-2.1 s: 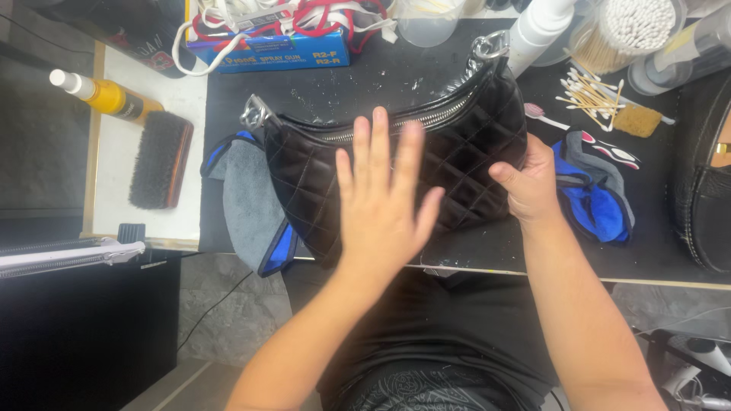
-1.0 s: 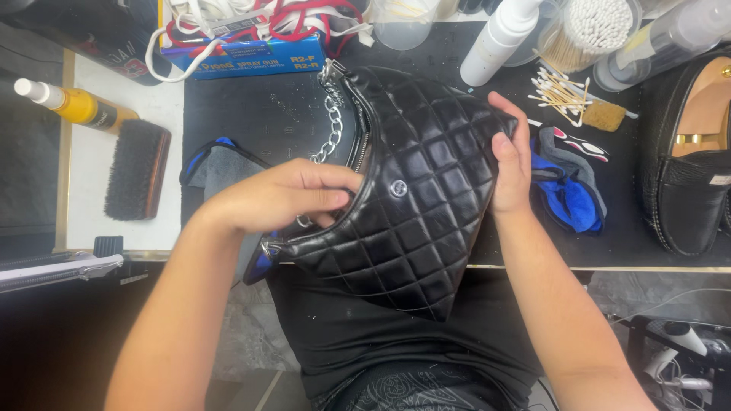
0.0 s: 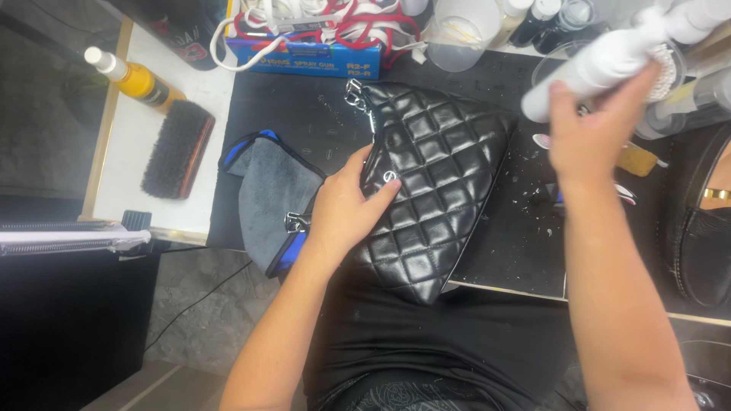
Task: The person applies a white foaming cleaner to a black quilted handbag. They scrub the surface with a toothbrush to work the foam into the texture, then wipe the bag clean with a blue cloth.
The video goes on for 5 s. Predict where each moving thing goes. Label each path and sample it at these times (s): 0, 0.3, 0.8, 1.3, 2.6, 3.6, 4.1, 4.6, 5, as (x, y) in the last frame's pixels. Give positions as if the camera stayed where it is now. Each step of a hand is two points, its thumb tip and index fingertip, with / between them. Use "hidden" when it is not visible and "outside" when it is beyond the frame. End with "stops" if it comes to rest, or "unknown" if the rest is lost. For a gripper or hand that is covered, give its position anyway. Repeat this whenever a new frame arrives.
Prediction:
black quilted handbag: (423, 192) (409, 187) (420, 199) (424, 197) (419, 199) (404, 195) (403, 185) (413, 184) (413, 184)
white foam pump bottle: (592, 69) (527, 115) (460, 109) (485, 107) (518, 145) (541, 32) (523, 41) stops
left hand: (393, 189)/(370, 153) (363, 91)/(396, 109) (363, 74)/(421, 97) (362, 74)/(418, 96) (362, 81)/(403, 103) (367, 146)/(370, 132) (368, 148)/(365, 133) (470, 329)/(479, 315) (461, 385)/(493, 378)
right hand: (547, 98)/(628, 54) (511, 138)/(579, 26) (469, 141)/(412, 80) (486, 136)/(437, 75) (527, 175)/(485, 109) (552, 50)/outside unknown

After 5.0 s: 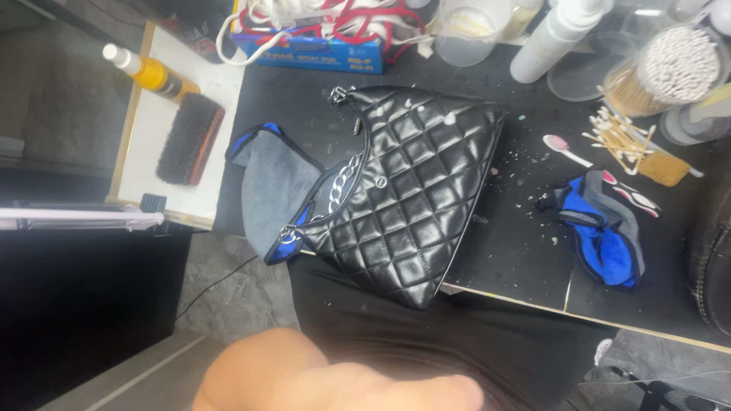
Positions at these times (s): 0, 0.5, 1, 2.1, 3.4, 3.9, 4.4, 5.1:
clear foam bottle with white pump: hidden (555, 179) (543, 174) (407, 112) (517, 136) (391, 93) (454, 93) (479, 146)
left hand: (441, 377)/(472, 374) (411, 245)/(411, 187) (357, 121)/(357, 121) (337, 116)/(385, 111) (344, 124)/(383, 113) (347, 124)/(386, 109) (350, 125)/(380, 107) (347, 117)/(388, 107)
right hand: (563, 154)/(622, 130) (524, 181)/(590, 163) (498, 176)/(577, 127) (420, 148)/(378, 99) (517, 160)/(485, 99) (410, 122)/(371, 78) (465, 122)/(428, 72) (476, 175)/(449, 103)

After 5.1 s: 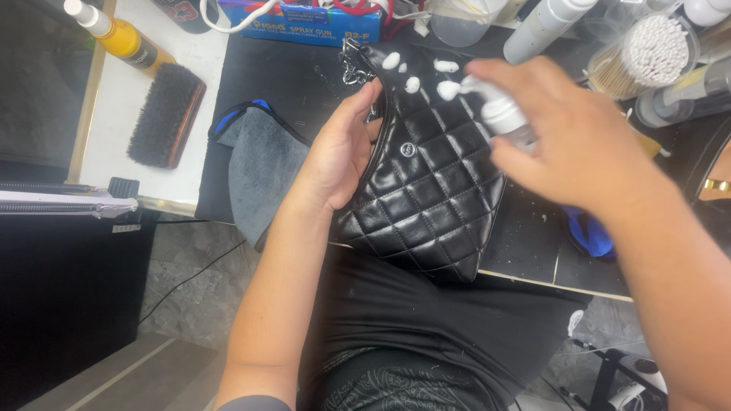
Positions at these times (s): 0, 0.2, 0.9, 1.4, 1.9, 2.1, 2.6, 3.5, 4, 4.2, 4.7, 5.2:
black quilted handbag: (429, 171) (428, 174) (435, 173) (432, 172) (434, 172) (433, 171) (437, 175) (436, 176) (445, 171) (451, 168) (482, 173) (475, 193)
clear foam bottle with white pump: (506, 119) (459, 132) (506, 146) (512, 140) (544, 149) (545, 164) (487, 123) (462, 178) (524, 185) (547, 185) (594, 175) (550, 173)
left hand: (368, 85)/(403, 79) (366, 85)/(398, 81) (372, 88)/(398, 85) (369, 94)/(395, 83) (373, 105)/(388, 88) (371, 106)/(386, 86) (388, 119)/(376, 99) (358, 100)/(392, 107) (366, 106)/(402, 105) (371, 116)/(405, 110) (360, 167)/(412, 147) (380, 183)/(433, 170)
right hand: (500, 150)/(477, 73) (459, 156)/(426, 99) (499, 169)/(465, 113) (507, 162)/(478, 108) (534, 168)/(522, 113) (530, 184)/(519, 125) (487, 146)/(456, 90) (464, 199)/(427, 159) (518, 199)/(498, 157) (537, 204)/(523, 155) (567, 197)/(573, 135) (544, 194)/(512, 140)

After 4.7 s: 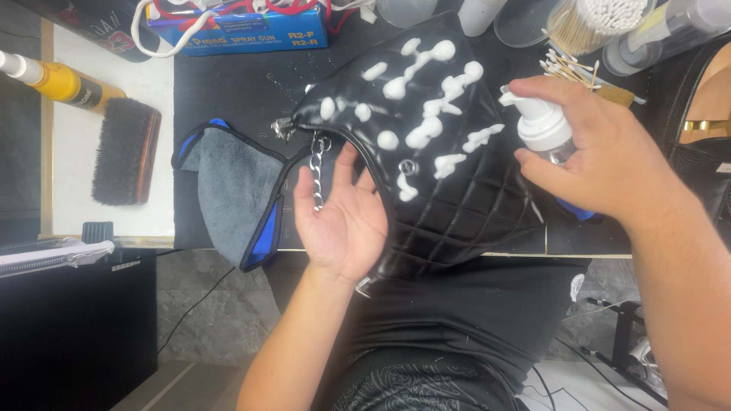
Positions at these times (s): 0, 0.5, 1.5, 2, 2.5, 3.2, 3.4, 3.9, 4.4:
black quilted handbag: (434, 151) (437, 171) (376, 148) (377, 145) (381, 143) stops
clear foam bottle with white pump: (547, 134) (503, 139) (484, 134) (460, 108) (508, 118) (509, 135) (514, 137) (527, 156) (508, 189)
left hand: (307, 167)/(359, 136) (339, 177)/(391, 155) (349, 140)/(402, 112) (344, 143)/(396, 115) (346, 142)/(395, 113) (356, 140)/(411, 116) (359, 140)/(413, 115) (357, 139)/(409, 113) (359, 143)/(409, 121)
right hand: (524, 162)/(519, 94) (501, 162)/(459, 111) (478, 157)/(461, 92) (460, 130)/(438, 70) (500, 143)/(486, 72) (494, 160)/(498, 89) (500, 163)/(508, 92) (504, 175)/(532, 111) (488, 207)/(506, 150)

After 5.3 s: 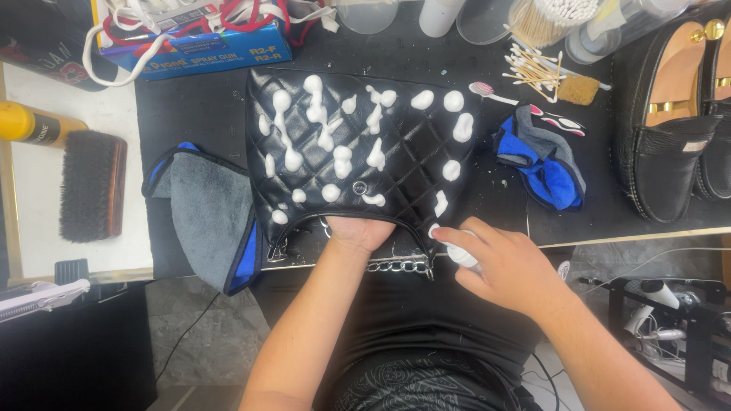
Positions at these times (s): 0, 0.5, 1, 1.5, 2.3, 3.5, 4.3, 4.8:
black quilted handbag: (356, 153) (357, 152) (356, 153) (357, 151) (354, 151) (350, 153) (337, 170) (394, 194)
clear foam bottle with white pump: (465, 253) (459, 233) (446, 196) (453, 153) (448, 156) (475, 183) (477, 88) (398, 89)
left hand: (329, 158)/(376, 131) (331, 157)/(379, 133) (329, 156)/(375, 130) (327, 157)/(377, 132) (331, 154)/(378, 127) (324, 155)/(375, 124) (305, 140)/(369, 117) (364, 141)/(406, 170)
right hand: (464, 271)/(437, 231) (461, 259)/(420, 221) (447, 226)/(401, 190) (450, 181)/(410, 140) (453, 188)/(395, 140) (465, 206)/(438, 147) (457, 131)/(443, 12) (401, 136)/(333, 73)

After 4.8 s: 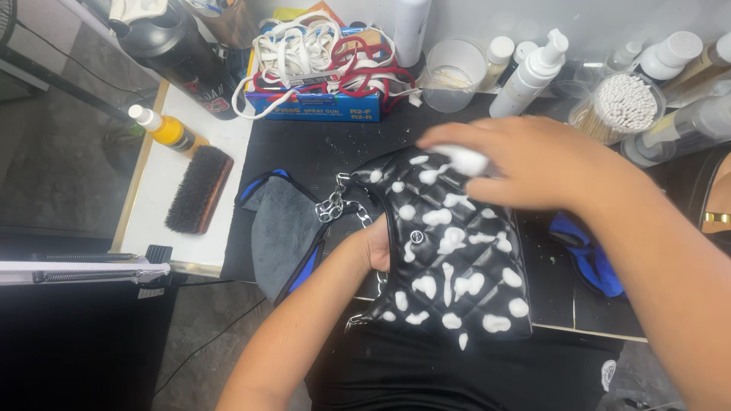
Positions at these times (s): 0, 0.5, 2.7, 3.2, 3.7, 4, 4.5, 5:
black quilted handbag: (448, 245) (442, 250) (429, 197) (429, 197) (426, 208) stops
clear foam bottle with white pump: (471, 162) (393, 160) (535, 139) stops
pink, white and black toothbrush: (597, 211) (597, 211) (597, 211) (602, 212) (591, 217) (530, 272) (506, 296) (517, 289)
crumpled blue and grey cloth: (588, 253) (588, 253) (588, 253) (588, 253) (567, 242) (563, 233) stops
right hand: (470, 195)/(427, 142) (403, 185)/(370, 156) (607, 197)/(599, 190) (599, 217)/(602, 210) (603, 239)/(612, 221) (554, 293)/(548, 266) (526, 311)/(516, 292) (532, 295)/(526, 283)

